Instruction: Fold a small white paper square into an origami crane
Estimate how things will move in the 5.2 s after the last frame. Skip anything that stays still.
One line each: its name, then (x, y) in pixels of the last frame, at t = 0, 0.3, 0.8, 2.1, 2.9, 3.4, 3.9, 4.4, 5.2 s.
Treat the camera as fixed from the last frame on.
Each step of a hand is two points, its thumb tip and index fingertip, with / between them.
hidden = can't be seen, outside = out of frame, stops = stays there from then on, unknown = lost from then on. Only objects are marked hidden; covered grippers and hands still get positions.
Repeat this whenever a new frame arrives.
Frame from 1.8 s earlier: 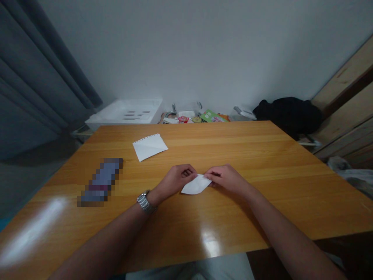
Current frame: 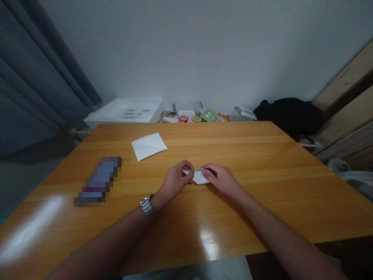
right hand: (203, 173)/(200, 172) (202, 173)/(199, 174) (203, 174)/(199, 176) (204, 169)/(201, 166) (201, 173)/(198, 167) (202, 173)/(198, 167) (208, 171)/(201, 164) (201, 175)/(198, 171) (202, 171)/(200, 176)

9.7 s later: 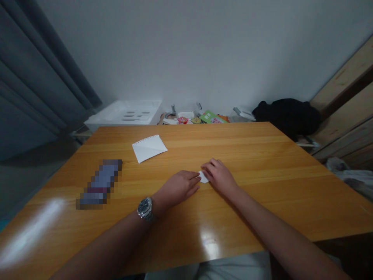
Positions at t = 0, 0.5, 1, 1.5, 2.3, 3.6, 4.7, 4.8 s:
small folded white origami paper: (202, 177) (198, 176) (200, 175) (203, 175) (194, 172) (194, 172) (193, 177) (193, 177)
left hand: (199, 187)/(203, 181) (196, 189)/(200, 179) (196, 194)/(199, 179) (199, 193)/(202, 179) (192, 188)/(197, 177) (193, 188)/(193, 176) (188, 181)/(190, 180) (188, 179)/(190, 179)
right hand: (204, 170)/(202, 169) (196, 187)/(196, 169) (203, 187)/(202, 169) (216, 185)/(216, 168) (197, 184)/(194, 167) (197, 183)/(195, 166) (201, 181)/(195, 179) (201, 181)/(196, 177)

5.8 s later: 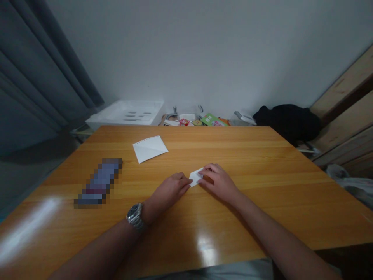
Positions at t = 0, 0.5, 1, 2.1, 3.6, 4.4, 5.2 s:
left hand: (189, 186)/(193, 184) (192, 192)/(195, 177) (188, 183)/(189, 181) (192, 189)/(197, 188) (191, 177)/(189, 180) (189, 177)/(190, 177) (190, 176)/(190, 172)
right hand: (200, 180)/(198, 174) (198, 185)/(193, 179) (199, 185)/(195, 179) (199, 194)/(196, 194) (198, 178)/(199, 181) (199, 177)/(198, 177) (198, 178)/(196, 173)

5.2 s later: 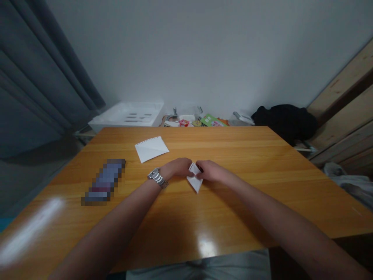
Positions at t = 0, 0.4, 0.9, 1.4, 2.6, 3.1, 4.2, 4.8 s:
small folded white origami paper: (195, 177) (194, 177) (195, 178) (196, 176) (196, 176) (196, 179) (199, 180) (199, 185)
left hand: (191, 175)/(190, 171) (191, 172)/(192, 167) (190, 175)/(187, 173) (192, 173)/(191, 173) (193, 177)/(195, 171) (192, 174)/(194, 172) (188, 169)/(193, 168) (194, 177)/(194, 179)
right hand: (198, 177)/(196, 172) (198, 177)/(196, 172) (200, 177)/(197, 172) (198, 170)/(197, 170) (200, 174)/(198, 170) (198, 177)/(198, 173) (200, 173)/(200, 175) (198, 179)/(197, 180)

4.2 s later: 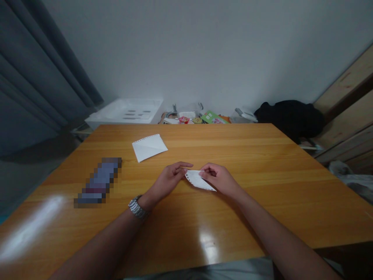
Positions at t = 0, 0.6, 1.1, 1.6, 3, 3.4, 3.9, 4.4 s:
left hand: (187, 169)/(192, 167) (194, 177)/(194, 178) (192, 175)/(192, 176) (187, 173)/(189, 172) (191, 178)/(190, 180) (189, 178)/(189, 180) (191, 178)/(191, 179) (191, 174)/(191, 176)
right hand: (200, 173)/(200, 174) (197, 179)/(197, 180) (200, 177)/(198, 179) (202, 175)/(200, 176) (199, 178)/(198, 180) stops

